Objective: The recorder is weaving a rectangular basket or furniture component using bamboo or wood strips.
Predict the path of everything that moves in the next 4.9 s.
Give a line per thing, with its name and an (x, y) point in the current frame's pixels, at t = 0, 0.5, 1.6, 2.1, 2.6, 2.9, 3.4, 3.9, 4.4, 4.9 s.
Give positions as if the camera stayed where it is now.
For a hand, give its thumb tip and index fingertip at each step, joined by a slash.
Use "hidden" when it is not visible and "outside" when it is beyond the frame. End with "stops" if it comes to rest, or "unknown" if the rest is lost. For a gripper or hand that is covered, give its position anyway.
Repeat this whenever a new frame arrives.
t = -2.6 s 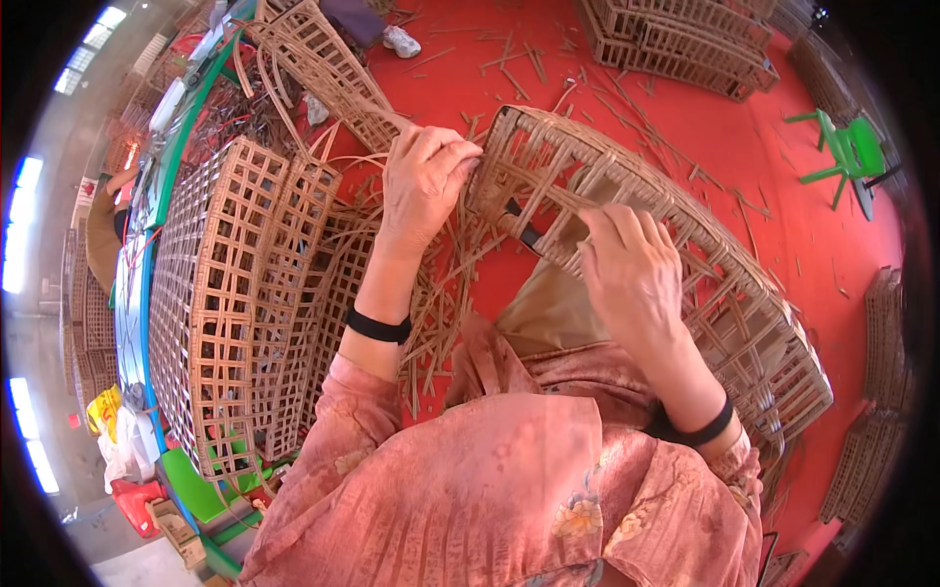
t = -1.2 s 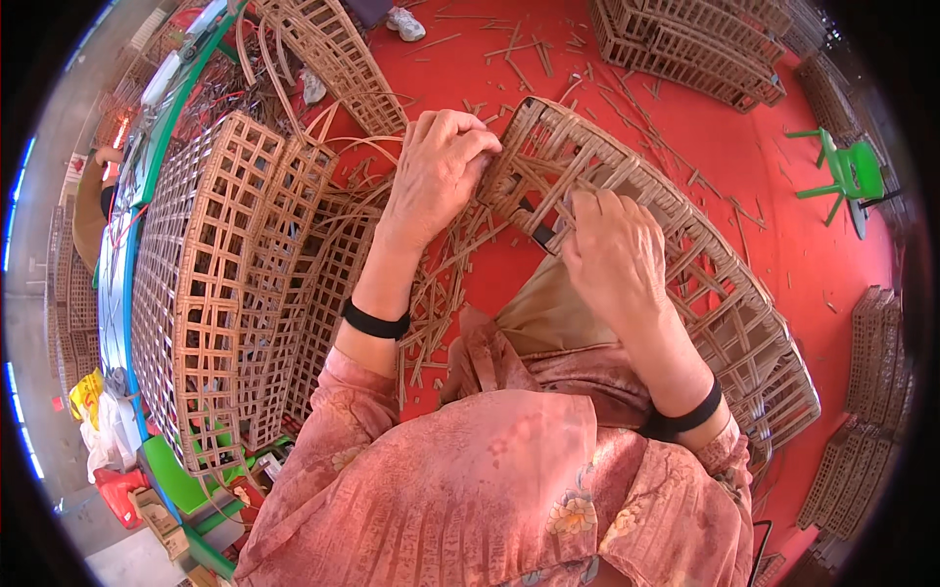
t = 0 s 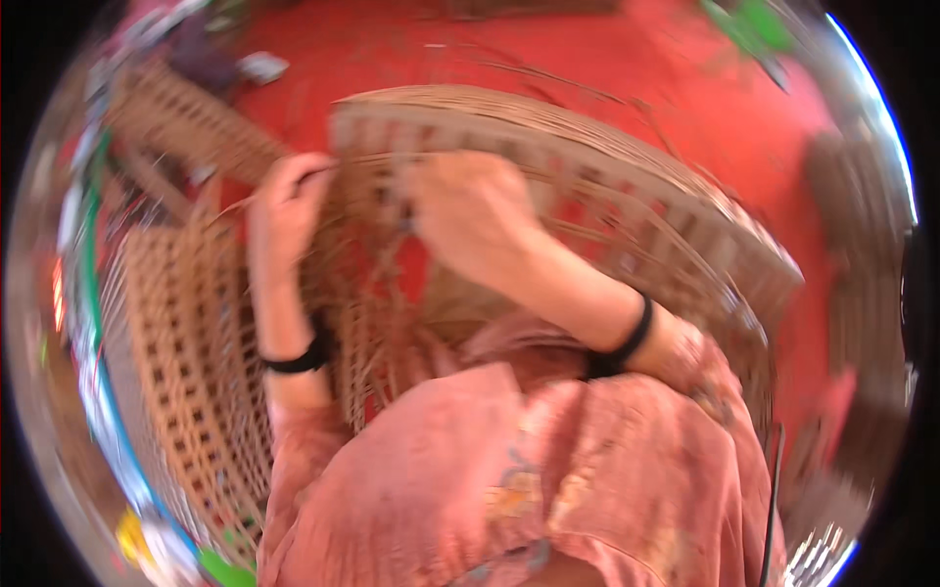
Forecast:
long woven lattice basket: (587, 205) (549, 185) (606, 108) (595, 98) (593, 109) (600, 105) (550, 103) (546, 95) (560, 115) (616, 135)
bunch of flat brown weaving strips: (374, 158) (386, 165) (460, 87) (452, 78) (454, 81) (452, 91) (442, 68) (548, 134) (496, 253) (536, 134)
left hand: (323, 175)/(323, 167) (345, 166)/(342, 149) (426, 78)/(415, 96) (412, 68)/(401, 79) (411, 89)/(404, 98) (424, 80)/(399, 103) (402, 80)/(407, 92) (452, 150)/(452, 150) (425, 134)/(435, 130) (356, 169)/(344, 150)
right hand: (429, 207)/(428, 195) (449, 223)/(437, 194) (556, 139)/(547, 139) (557, 141)/(545, 136) (553, 147)/(539, 142) (558, 149)/(540, 143) (590, 138)/(567, 131) (634, 150)/(607, 140) (577, 174)/(554, 181) (518, 199)/(490, 207)

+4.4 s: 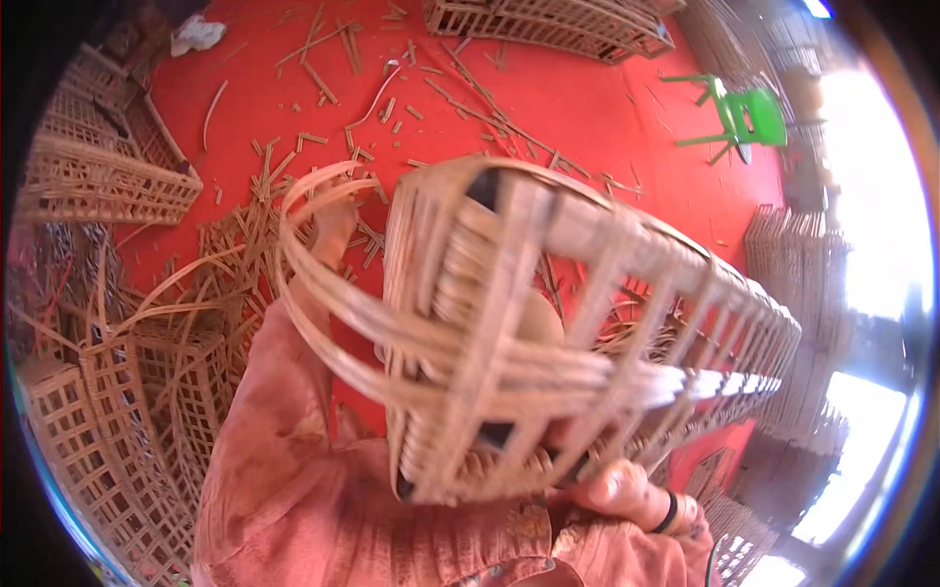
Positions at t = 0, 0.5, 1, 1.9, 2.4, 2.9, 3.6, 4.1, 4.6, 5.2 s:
long woven lattice basket: (587, 330) (646, 383) (625, 371) (614, 418) (628, 422) (619, 432) (582, 401) (608, 436) (561, 411) (512, 334)
bunch of flat brown weaving strips: (426, 352) (563, 386) (619, 383) (595, 440) (613, 443) (606, 448) (572, 411) hidden hidden hidden
left hand: (353, 192)/(365, 187) (320, 464)/(293, 443) (408, 456)/(397, 443) (314, 382)/(294, 348) (305, 380)/(274, 336) (302, 380)/(277, 345) (417, 420)/(413, 409) (331, 383)/(317, 361) (235, 326)/(232, 310) (231, 288)/(209, 240)
right hand: (600, 455)/(561, 427) (527, 470)/(482, 451) (698, 464)/(692, 457) (677, 455)/(683, 447) (679, 458)/(688, 453) (698, 449)/(699, 444) (639, 468)/(651, 457) (659, 449)/(677, 435) (694, 424)/(710, 390) (701, 424)/(712, 393)

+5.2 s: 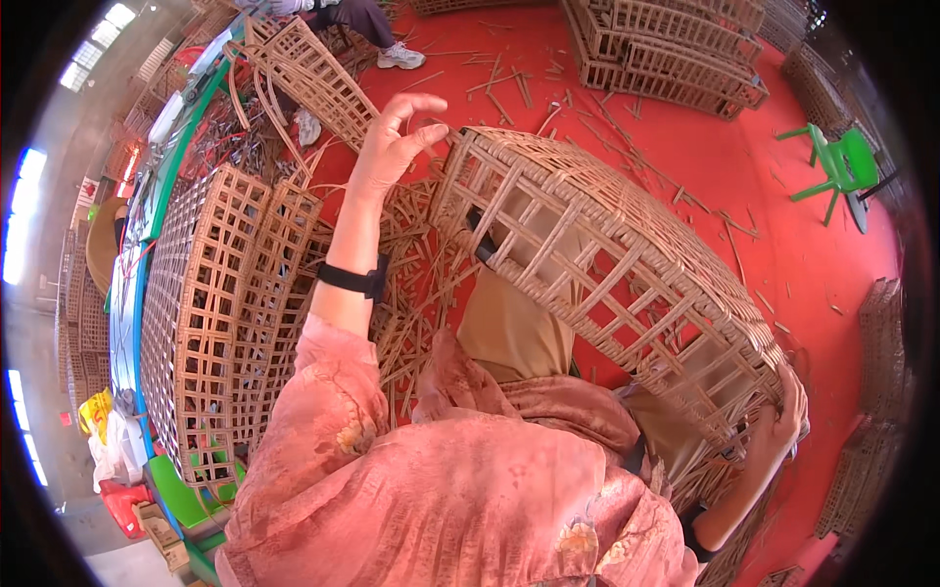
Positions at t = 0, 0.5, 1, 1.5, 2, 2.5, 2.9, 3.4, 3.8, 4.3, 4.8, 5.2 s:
long woven lattice basket: (609, 264) (655, 293) (647, 279) (645, 271) (649, 285) (655, 289) (657, 289) (662, 297) (665, 298) (687, 319) (692, 323) (683, 320)
left hand: (444, 129)/(442, 108) (497, 158)/(521, 128) (491, 138)/(507, 119) (472, 120)/(472, 130) (526, 166)/(544, 141) (540, 168)/(564, 147) (576, 196)/(606, 176) (581, 195)/(616, 175) (627, 222)/(665, 204) (671, 259)/(700, 237) (698, 289)/(738, 271) (703, 286)/(734, 271)
right hand: (774, 407)/(785, 364) (547, 204)/(559, 154) (522, 166)/(545, 152) (502, 147)/(533, 146) (564, 186)/(583, 165) (589, 198)/(607, 181) (637, 233)/(647, 200) (666, 254)/(679, 222) (684, 268)/(698, 247) (733, 310)/(751, 271) (746, 331)/(761, 292) (747, 326)/(760, 289)

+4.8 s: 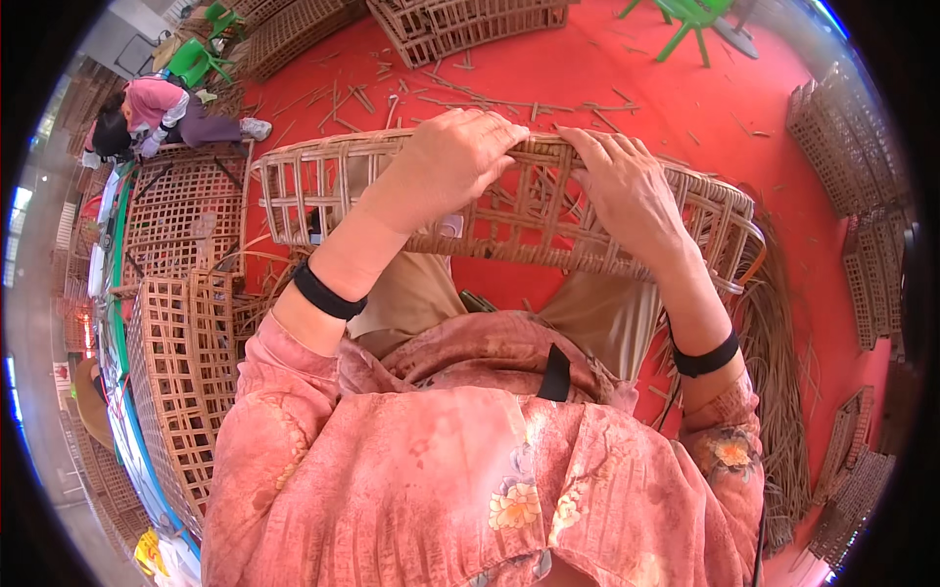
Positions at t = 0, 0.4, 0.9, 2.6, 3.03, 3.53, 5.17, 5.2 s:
long woven lattice basket: (514, 198) (506, 202) (507, 196) (517, 209) (523, 212) (551, 217) (501, 205) (501, 205)
bunch of flat brown weaving strips: hidden hidden hidden hidden hidden hidden (854, 275) (713, 184)
left hand: (500, 166)/(526, 127) (505, 162)/(531, 130) (447, 165)/(459, 131) (672, 237)/(691, 198) (694, 209)/(692, 187) (612, 208)/(621, 166) (581, 174)/(587, 140) (529, 147)/(547, 123)
right hand: (584, 175)/(572, 130) (583, 170)/(569, 128) (662, 200)/(667, 153) (735, 263)/(745, 266) (745, 217)/(745, 221) (746, 322)/(745, 319) (715, 386)/(698, 379) (548, 339)/(523, 326)

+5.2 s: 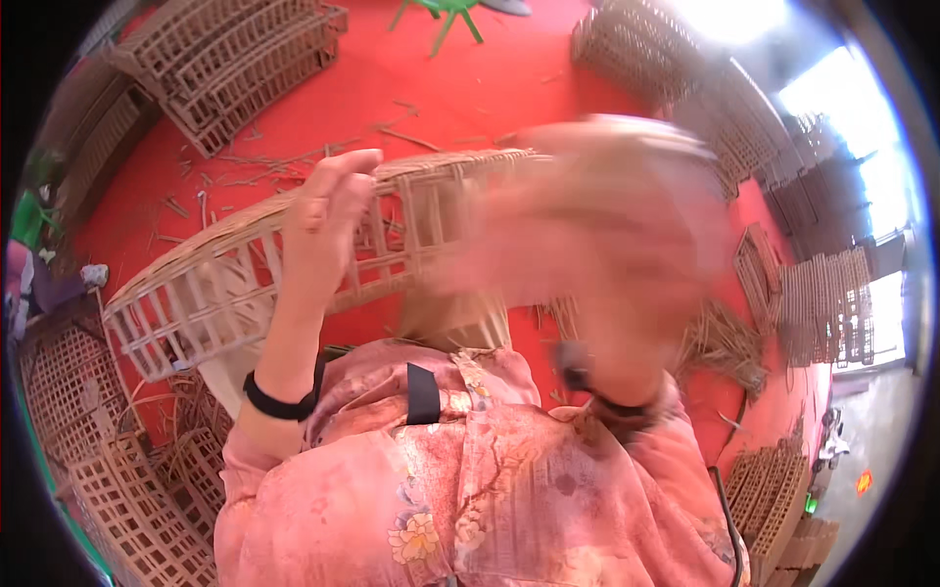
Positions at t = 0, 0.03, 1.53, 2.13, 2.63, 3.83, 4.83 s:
long woven lattice basket: (360, 242) (360, 242) (360, 242) (360, 242) (360, 242) (382, 232) (367, 243)
bunch of flat brown weaving strips: (632, 135) (440, 148) (291, 411) (293, 372) (337, 376) (558, 197) (548, 196)
single flat brown strip: hidden hidden (170, 434) (216, 437) hidden hidden hidden
left hand: (354, 199)/(350, 165) (300, 200)/(311, 169) (123, 454)/(125, 436) (160, 467)/(165, 457) (282, 392)/(264, 359) (528, 227)/(523, 223) (526, 204)/(527, 183)
right hand: (545, 307)/(524, 311) (367, 356)/(347, 356) (272, 392)/(279, 379) (362, 337)/(344, 328) (395, 334)/(387, 329) (567, 211)/(564, 211) (560, 196)/(558, 201)

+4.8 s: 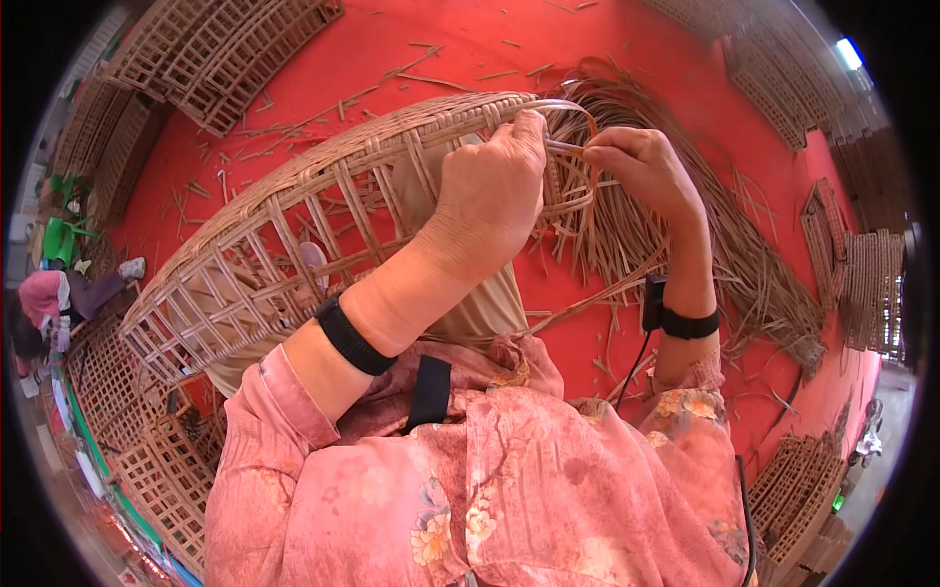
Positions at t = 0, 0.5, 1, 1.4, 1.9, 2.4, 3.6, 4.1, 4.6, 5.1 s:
long woven lattice basket: (345, 220) (345, 215) (338, 223) (339, 221) (336, 222) (339, 221) (327, 227) (324, 227) (307, 233) (307, 233)
bunch of flat brown weaving strips: (567, 150) (558, 145) (567, 156) (558, 137) (534, 139) (542, 142) (533, 139) (528, 143) (251, 359) (303, 471)
left hand: (534, 162)/(533, 135) (536, 148)/(534, 126) (525, 139)/(526, 122) (475, 276)/(485, 238) (492, 168)/(492, 143) (479, 160)/(485, 145) (457, 172)/(463, 132) (462, 161)/(453, 131) (177, 428)/(135, 438) (172, 554)/(182, 573)
right hand: (585, 150)/(585, 156) (562, 144)/(562, 150) (573, 202)/(569, 196) (580, 159)/(580, 157) (575, 134)/(570, 140) (590, 134)/(588, 142) (591, 127)/(588, 129) (584, 133)/(579, 135) (379, 305)/(371, 239) (382, 318)/(361, 281)

